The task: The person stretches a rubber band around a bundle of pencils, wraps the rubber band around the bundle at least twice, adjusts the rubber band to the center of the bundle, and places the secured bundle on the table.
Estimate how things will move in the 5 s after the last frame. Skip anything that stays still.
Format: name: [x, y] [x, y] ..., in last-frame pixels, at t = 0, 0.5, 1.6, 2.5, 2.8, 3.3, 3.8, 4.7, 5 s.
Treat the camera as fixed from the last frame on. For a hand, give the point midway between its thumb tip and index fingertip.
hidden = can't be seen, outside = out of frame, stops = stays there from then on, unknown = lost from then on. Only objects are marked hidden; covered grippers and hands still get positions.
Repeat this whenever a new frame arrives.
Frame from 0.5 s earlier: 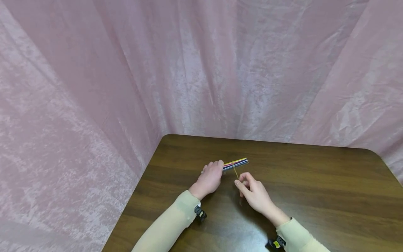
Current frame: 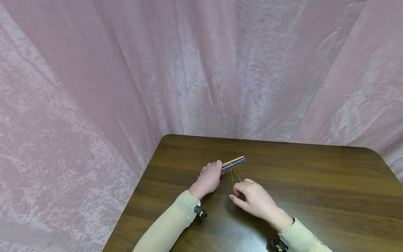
bundle of colored pencils: [224, 167] [224, 165] [221, 159] [225, 167] [225, 169] [229, 175] [230, 175] [236, 175] [237, 175]
yellow rubber band: [234, 175] [233, 173] [231, 168] [237, 172] [237, 174] [238, 177] [237, 177] [243, 175] [245, 176]
left hand: [220, 170] [219, 169] [218, 164] [218, 169] [217, 169] [221, 173] [221, 172] [227, 178] [228, 177]
right hand: [233, 196] [232, 195] [238, 170] [245, 165] [242, 165] [235, 177] [238, 176] [245, 175] [246, 177]

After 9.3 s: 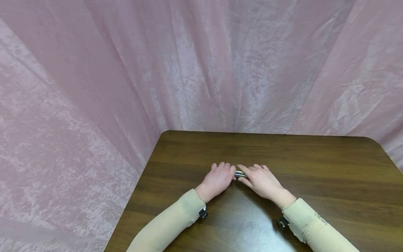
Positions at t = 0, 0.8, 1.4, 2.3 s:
bundle of colored pencils: [238, 174] [239, 173] [240, 174] [248, 170]
yellow rubber band: [242, 175] [242, 173] [244, 174] [251, 170]
right hand: [237, 172] [240, 173] [242, 174] [252, 172]

